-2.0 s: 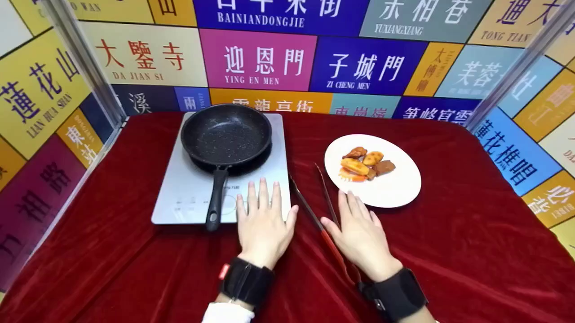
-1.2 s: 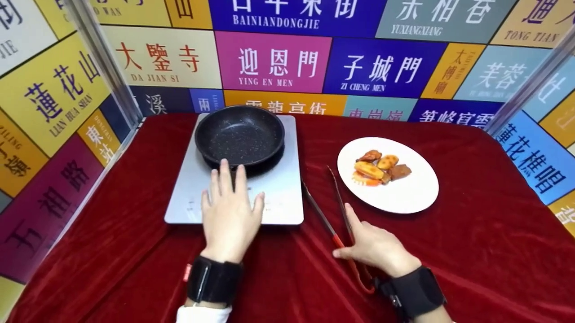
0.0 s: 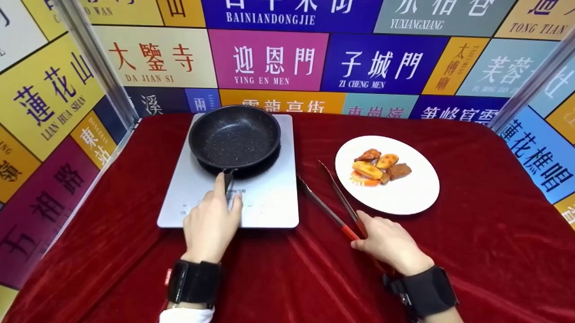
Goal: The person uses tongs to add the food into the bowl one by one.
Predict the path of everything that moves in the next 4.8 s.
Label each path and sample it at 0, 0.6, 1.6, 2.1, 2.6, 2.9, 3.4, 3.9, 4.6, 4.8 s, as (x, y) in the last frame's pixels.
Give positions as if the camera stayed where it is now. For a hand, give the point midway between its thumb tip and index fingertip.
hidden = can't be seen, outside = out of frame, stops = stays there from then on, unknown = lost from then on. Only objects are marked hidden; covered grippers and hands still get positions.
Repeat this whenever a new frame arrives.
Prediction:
metal tongs with red handles: (348, 221) (355, 212) (381, 205) (392, 210) (398, 212) (395, 213) (395, 211) (399, 211) (409, 214) (410, 214)
left hand: (237, 178) (232, 177) (230, 180) (227, 192) (228, 195) stops
right hand: (361, 223) (368, 212) (392, 207) (406, 212) (415, 218) (411, 219) (409, 218) (413, 220) (420, 216) (422, 217)

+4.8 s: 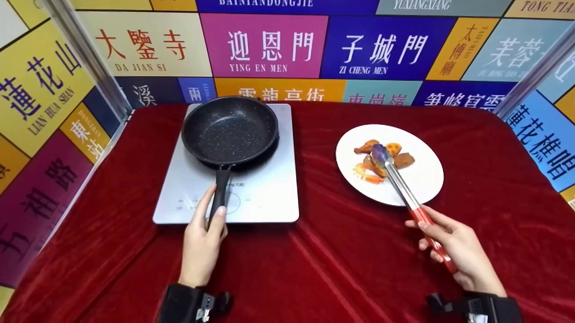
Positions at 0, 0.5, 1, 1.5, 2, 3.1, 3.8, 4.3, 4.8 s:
metal tongs with red handles: (414, 206) (411, 205) (393, 204) (372, 207) (348, 210) (318, 200) (291, 182) (273, 175) (256, 168)
golden chicken wing: (380, 162) (378, 161) (360, 159) (334, 162) (302, 166) (269, 159) (243, 146) (223, 142) (210, 140)
right hand: (426, 209) (422, 207) (406, 209) (387, 211) (364, 215) (333, 203) (305, 186) (284, 176) (267, 168)

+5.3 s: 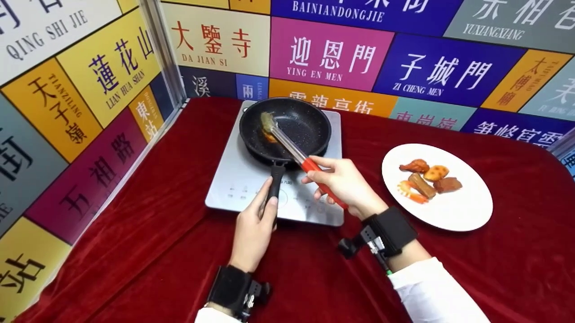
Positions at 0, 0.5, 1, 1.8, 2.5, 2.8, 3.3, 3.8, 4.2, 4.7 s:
metal tongs with red handles: (304, 161) (301, 159) (299, 159) (300, 159) (299, 163) (304, 170) (314, 179) (321, 187) (325, 189) (343, 188)
right hand: (313, 160) (308, 157) (305, 158) (307, 157) (311, 165) (316, 170) (324, 184) (333, 195) (338, 197) (356, 196)

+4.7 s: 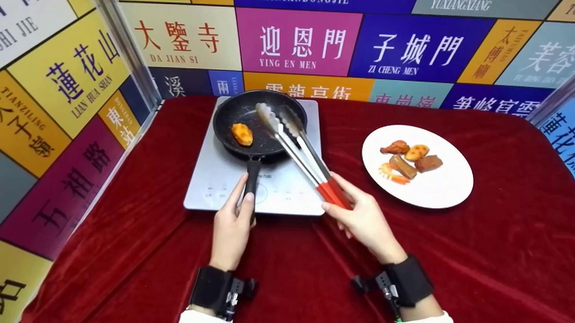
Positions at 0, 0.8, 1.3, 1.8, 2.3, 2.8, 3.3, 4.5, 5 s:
metal tongs with red handles: (319, 177) (385, 163) (407, 169) (419, 175) (419, 181) (420, 183) (416, 184) stops
right hand: (332, 184) (390, 166) (413, 170) (422, 176) (425, 182) (420, 195) (416, 197) (415, 191) (415, 189)

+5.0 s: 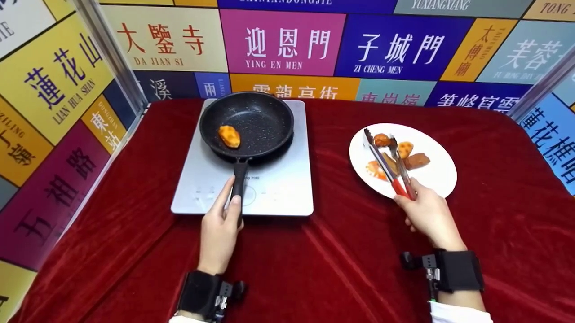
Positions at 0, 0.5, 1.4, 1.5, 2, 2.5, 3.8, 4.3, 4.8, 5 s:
metal tongs with red handles: (401, 179) (403, 179) (406, 174) (406, 173) (398, 169) (381, 168) (321, 180) (315, 186) (309, 181) (306, 180)
reddish-brown chicken drumstick: (381, 140) (382, 140) (385, 130) (385, 128) (376, 120) (359, 114) (283, 122) (273, 126) (266, 125) (262, 125)
right hand: (401, 186) (402, 185) (406, 177) (405, 177) (402, 170) (386, 168) (331, 183) (326, 186) (319, 182) (315, 181)

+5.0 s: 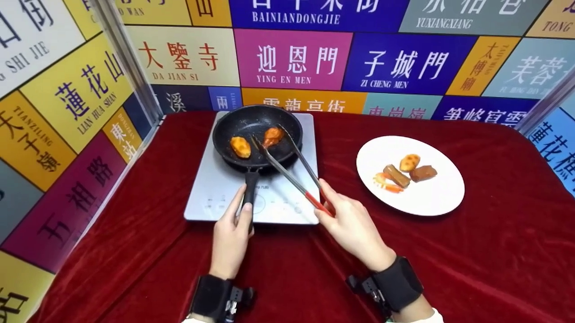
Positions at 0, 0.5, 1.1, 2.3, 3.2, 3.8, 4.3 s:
metal tongs with red handles: (314, 189) (309, 183) (302, 173) (282, 155) (282, 153) (282, 155) (282, 161)
reddish-brown chicken drumstick: (272, 136) (269, 132) (264, 127) (248, 123) stops
right hand: (323, 190) (317, 183) (310, 170) (288, 152) (287, 155) (290, 153) (291, 160)

